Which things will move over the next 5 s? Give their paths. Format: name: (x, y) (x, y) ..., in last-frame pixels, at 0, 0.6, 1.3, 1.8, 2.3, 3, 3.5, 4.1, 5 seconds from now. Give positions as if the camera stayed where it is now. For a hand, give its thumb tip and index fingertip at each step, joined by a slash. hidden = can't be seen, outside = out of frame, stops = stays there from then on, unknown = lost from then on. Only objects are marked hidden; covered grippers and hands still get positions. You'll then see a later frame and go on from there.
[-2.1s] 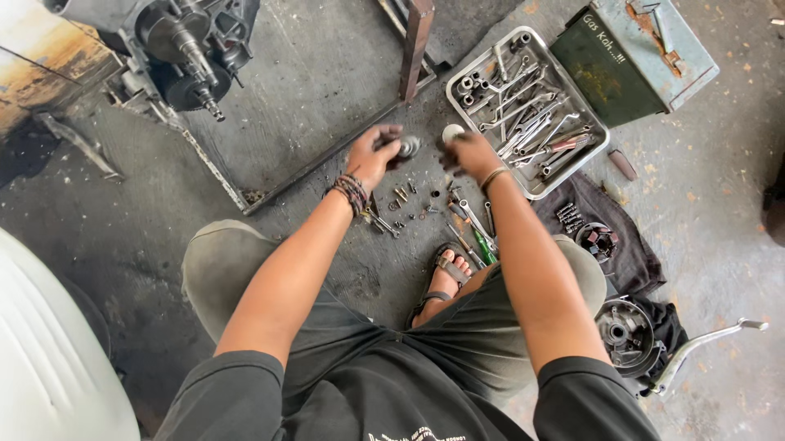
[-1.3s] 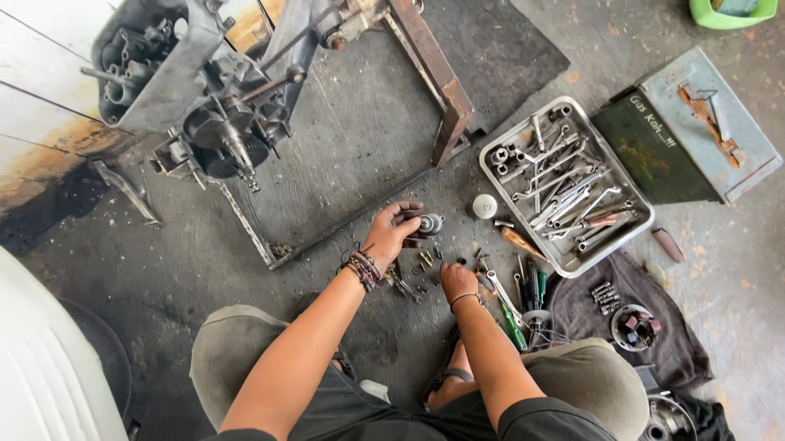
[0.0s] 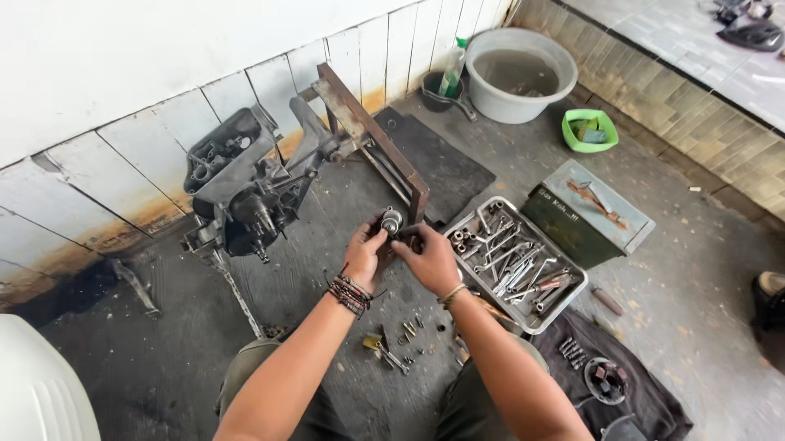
small metal engine part with round gear end: (390, 224) (403, 218) (404, 225) (400, 230) (394, 231) (393, 222) (391, 226) (386, 237) (381, 240)
left hand: (386, 228)/(385, 211) (392, 235)/(392, 214) (399, 235)/(392, 220) (404, 240)/(395, 223) (398, 236)/(391, 223) (388, 228)/(382, 213) (386, 233)/(384, 213) (384, 232)/(387, 220) (381, 237)/(385, 225)
right hand: (388, 243)/(401, 237) (397, 229)/(414, 222) (417, 230)/(415, 231) (407, 235)/(408, 228) (406, 231)/(403, 222) (409, 235)/(408, 217) (419, 228)/(409, 219) (426, 243)/(410, 221) (422, 235)/(417, 200)

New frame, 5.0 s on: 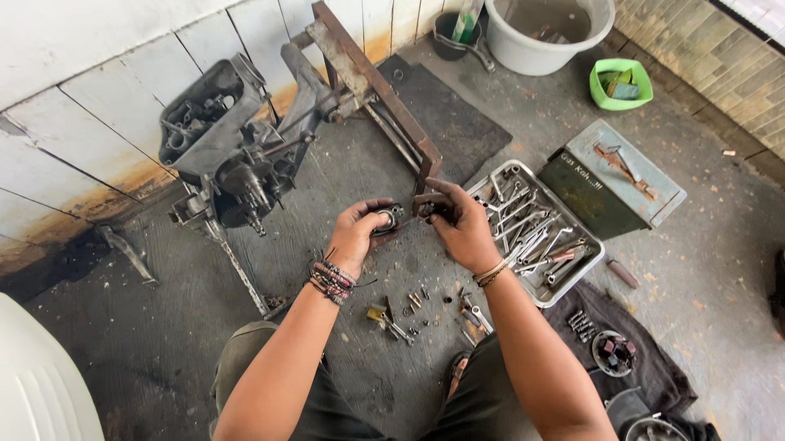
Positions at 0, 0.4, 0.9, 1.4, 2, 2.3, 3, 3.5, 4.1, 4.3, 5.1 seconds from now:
small metal engine part with round gear end: (386, 219) (416, 243) (437, 253) (428, 239) (428, 240) (426, 241) (427, 242) (427, 230) (417, 248) (403, 282) (400, 280)
left hand: (386, 217)/(391, 202) (416, 232)/(424, 233) (453, 246)/(451, 244) (432, 229)/(432, 224) (436, 231)/(435, 226) (437, 233)/(435, 230) (437, 236)/(436, 233) (436, 230)/(438, 213) (427, 241)/(426, 235) (417, 274)/(408, 271) (408, 272)/(407, 268)
right hand: (434, 217)/(428, 176) (441, 233)/(427, 214) (454, 253)/(449, 213) (449, 234)/(448, 198) (443, 235)/(442, 222) (441, 234)/(438, 221) (443, 232)/(443, 219) (445, 231)/(449, 210) (440, 269)/(448, 263) (441, 320)/(445, 315) (443, 319)/(443, 320)

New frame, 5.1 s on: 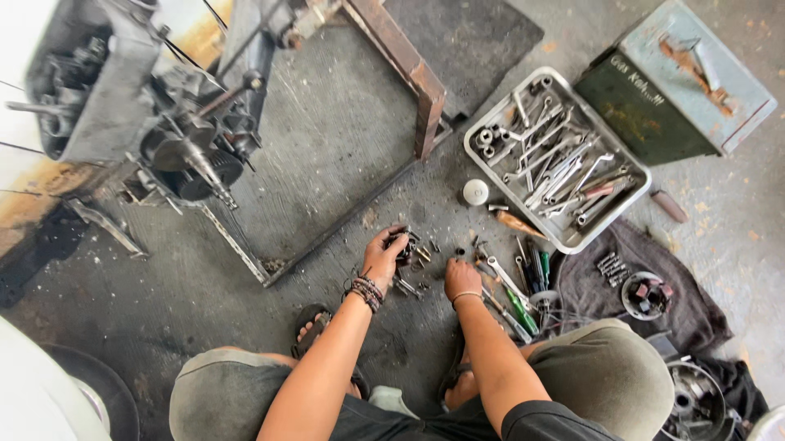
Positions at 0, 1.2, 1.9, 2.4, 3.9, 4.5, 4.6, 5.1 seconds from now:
small metal engine part with round gear end: (400, 244) (382, 237) (396, 222) (390, 217) (384, 230) (385, 232) (386, 231) (380, 212)
left hand: (408, 235)/(407, 228) (387, 246)/(395, 230) (410, 237)/(423, 222) (402, 232)/(411, 215) (401, 235)/(396, 218) (408, 238)/(400, 220) (409, 233)/(399, 217) (379, 198)/(385, 193)
right hand: (453, 271)/(453, 270) (413, 214)/(418, 206) (427, 205)/(431, 202) (423, 212)/(420, 206) (409, 238)/(408, 226) (414, 229)/(411, 215) (414, 225)/(410, 213) (426, 209)/(417, 198)

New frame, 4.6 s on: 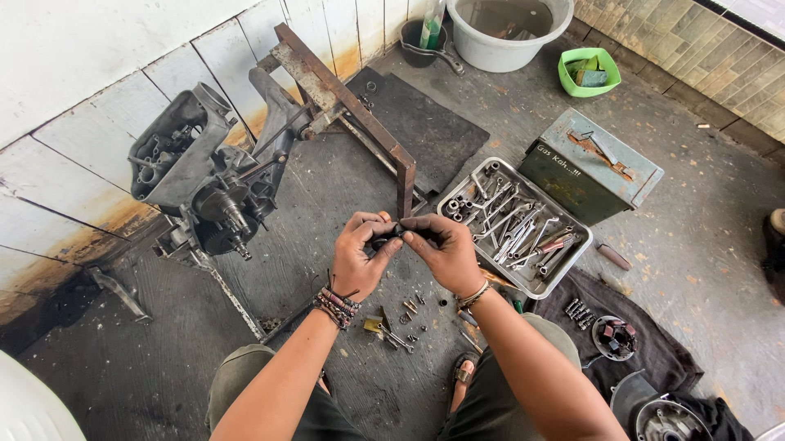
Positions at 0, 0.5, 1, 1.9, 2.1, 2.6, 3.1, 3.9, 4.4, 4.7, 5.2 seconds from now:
small metal nut: hidden (404, 226) (400, 234) (402, 232) (401, 231) (400, 230) (399, 231) (398, 238) (401, 245) stops
left hand: (401, 237)/(395, 227) (379, 220)/(383, 220) (383, 222)/(383, 223) (382, 227)/(387, 227) (381, 229)/(386, 226) (380, 227)/(384, 225) (386, 230)/(388, 226) (390, 232)/(394, 230) (401, 247)/(399, 235) (404, 254)/(401, 234) (395, 250)/(399, 235)
right hand: (405, 231)/(402, 223) (412, 222)/(406, 216) (407, 230)/(400, 223) (410, 226)/(401, 224) (410, 226)/(405, 223) (396, 241)/(403, 224) (397, 241)/(396, 223) (397, 244)/(390, 231) (400, 251)/(400, 238) stops

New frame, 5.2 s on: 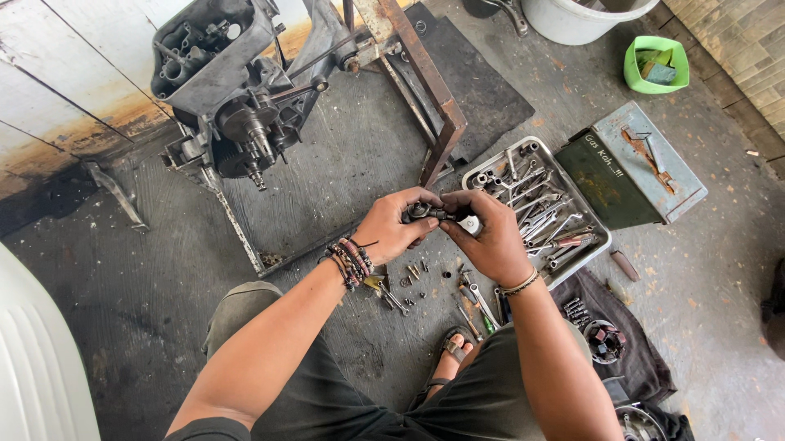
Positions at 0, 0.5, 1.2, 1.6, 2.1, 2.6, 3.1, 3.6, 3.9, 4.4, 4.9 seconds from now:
small metal nut: (440, 213) (443, 209) (447, 207) (448, 211) (449, 207) (450, 204) (452, 208) stops
right hand: (440, 223)/(444, 201) (445, 215)/(452, 210) (447, 218)/(452, 203) (447, 217)/(452, 206) (449, 214)/(454, 205) (450, 214)/(455, 198) (452, 213)/(456, 205) (447, 213)/(457, 206) (448, 217)/(462, 211) (451, 214)/(462, 208) (466, 203)/(464, 219)

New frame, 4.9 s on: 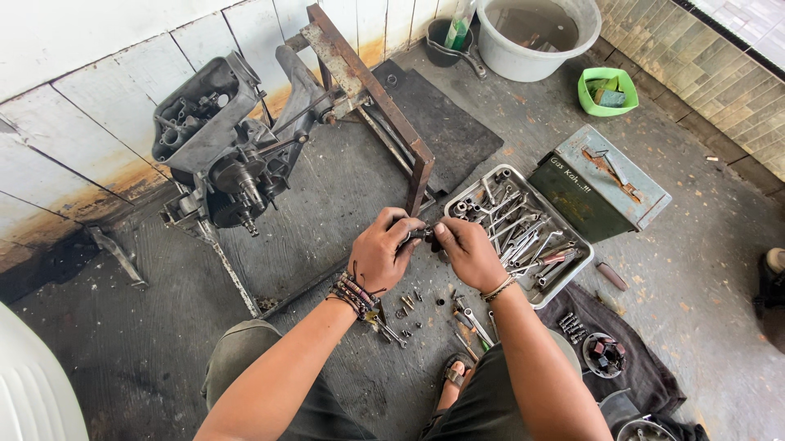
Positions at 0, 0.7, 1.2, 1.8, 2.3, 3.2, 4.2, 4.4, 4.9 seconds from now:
right hand: (438, 226)/(439, 241) (431, 227)/(436, 248) (429, 229)/(436, 246) (427, 238)/(432, 234) (432, 227)/(436, 242) (432, 225)/(435, 247) (437, 228)/(437, 233) (429, 239)/(433, 230) (429, 227)/(430, 250)

